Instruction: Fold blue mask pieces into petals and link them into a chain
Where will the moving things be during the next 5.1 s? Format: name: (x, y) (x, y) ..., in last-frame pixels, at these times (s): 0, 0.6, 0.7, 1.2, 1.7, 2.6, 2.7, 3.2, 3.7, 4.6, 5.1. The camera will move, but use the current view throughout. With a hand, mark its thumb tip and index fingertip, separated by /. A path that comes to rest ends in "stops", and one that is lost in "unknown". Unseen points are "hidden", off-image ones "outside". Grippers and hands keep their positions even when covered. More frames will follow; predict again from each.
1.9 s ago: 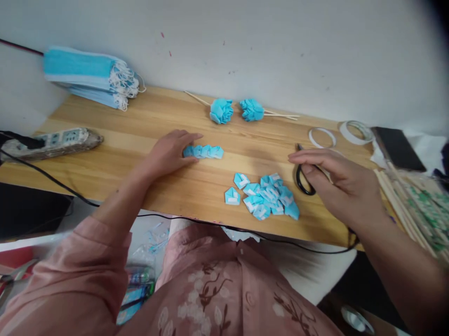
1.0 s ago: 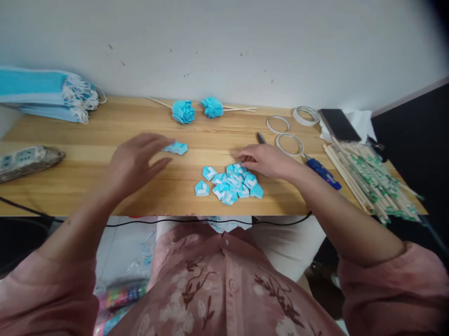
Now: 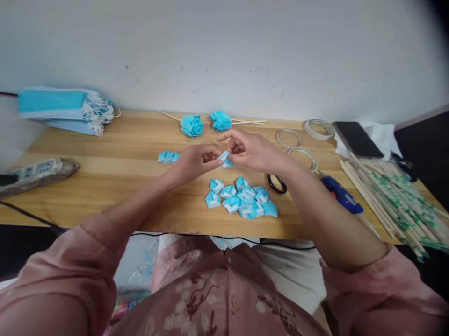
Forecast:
folded blue mask petal: (225, 159) (215, 146) (216, 148) (215, 152) (214, 156) (215, 145) (215, 146) (214, 149) (214, 149) (216, 146) (218, 149)
left hand: (224, 162)/(221, 160) (220, 154)/(213, 159) (222, 157)/(215, 160) (220, 155)/(210, 161) (220, 155)/(212, 162) (212, 153)/(208, 158) (214, 154)/(209, 158) (216, 156)/(213, 161) (220, 156)/(212, 161) (216, 153)/(210, 158) (221, 155)/(211, 163)
right hand: (228, 159)/(217, 144) (220, 152)/(225, 157) (220, 152)/(228, 158) (222, 151)/(223, 157) (221, 156)/(222, 161) (222, 156)/(220, 161) (221, 157)/(218, 160) (219, 158)/(219, 162) (222, 158)/(219, 162) (229, 143)/(222, 145) (219, 156)/(217, 137)

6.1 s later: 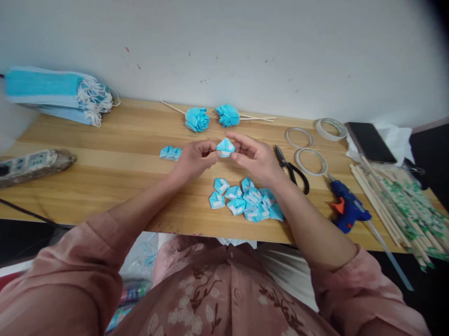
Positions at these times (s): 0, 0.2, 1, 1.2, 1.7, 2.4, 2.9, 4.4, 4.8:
right hand: (227, 156)/(222, 135) (226, 158)/(221, 138) (228, 156)/(223, 135) (228, 157)/(222, 137) (230, 155)/(223, 139) (227, 157)/(221, 140) (225, 161)/(220, 143) (227, 155)/(224, 159) (227, 155)/(224, 159)

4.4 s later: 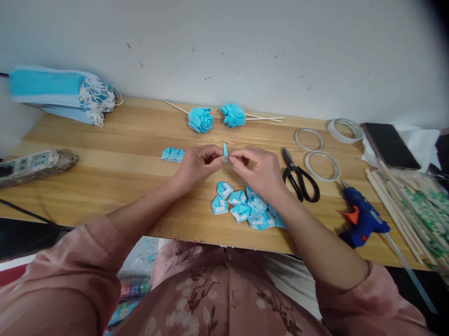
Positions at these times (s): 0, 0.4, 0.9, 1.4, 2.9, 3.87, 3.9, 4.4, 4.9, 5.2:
folded blue mask petal: (225, 152) (225, 152) (226, 152) (226, 153) (234, 154) (224, 161) (225, 161) (226, 161) stops
right hand: (231, 159)/(228, 163) (231, 158)/(228, 162) (232, 158)/(228, 162) (234, 157)/(228, 162) (255, 260)/(243, 255) (233, 161)/(231, 164) (233, 162)/(231, 164) (236, 162)/(235, 168) stops

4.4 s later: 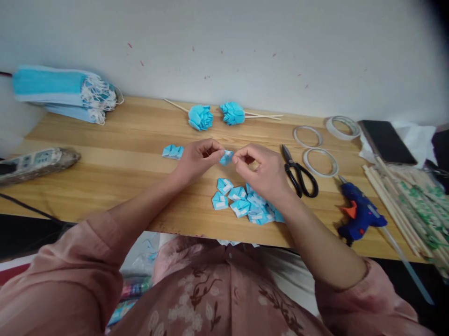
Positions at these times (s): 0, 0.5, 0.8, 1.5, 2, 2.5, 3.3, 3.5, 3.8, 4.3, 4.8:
folded blue mask petal: (227, 157) (229, 159) (229, 159) (229, 160) (227, 159) (228, 162) (229, 160) (226, 159) (227, 164) (229, 169) (228, 169)
left hand: (225, 152)/(222, 157) (227, 157)/(226, 162) (228, 159)/(227, 164) (229, 158)/(227, 163) (227, 154)/(223, 159) (228, 157)/(224, 162) (236, 158)/(225, 163) (231, 157)/(225, 162) (231, 161)/(224, 165) (232, 166)/(221, 171) (233, 166)/(225, 171)
right hand: (236, 158)/(236, 164) (233, 161)/(233, 163) (234, 161)/(233, 164) (237, 160)/(232, 164) (237, 157)/(234, 162) (237, 161)/(236, 164) (236, 155)/(238, 161) (236, 155)/(235, 162) (236, 159)/(232, 154) (234, 161)/(230, 166) (233, 161)/(231, 167)

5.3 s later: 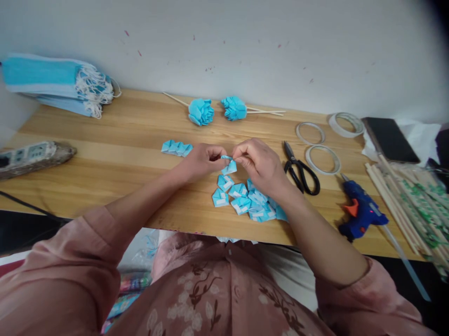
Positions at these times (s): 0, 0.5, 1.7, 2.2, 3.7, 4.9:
folded blue mask petal: (229, 165) (229, 161) (245, 183) (239, 175) (211, 156) (207, 151)
left hand: (230, 162)/(223, 167) (230, 158)/(223, 164) (248, 185)/(238, 186) (231, 179)/(222, 185) (190, 156)/(186, 162) (189, 158)/(184, 166)
right hand: (236, 156)/(235, 161) (249, 150)/(249, 153) (254, 190)/(256, 192) (259, 184)/(254, 163) (214, 150)/(215, 144) (206, 147)/(210, 138)

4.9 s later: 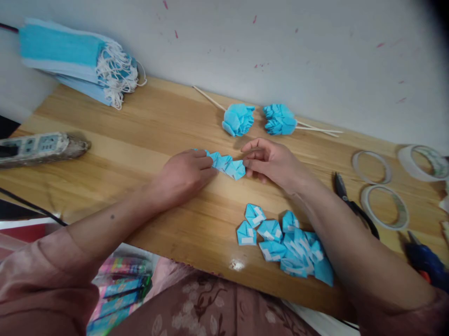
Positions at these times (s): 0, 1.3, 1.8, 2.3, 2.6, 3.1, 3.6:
left hand: (214, 174)/(205, 180) (218, 178)/(215, 180) stops
right hand: (236, 164)/(242, 154) (245, 169)/(240, 154) (245, 170)/(238, 154) (250, 162)/(232, 164) (248, 162)/(230, 166) (245, 162)/(229, 166) (244, 162)/(229, 165)

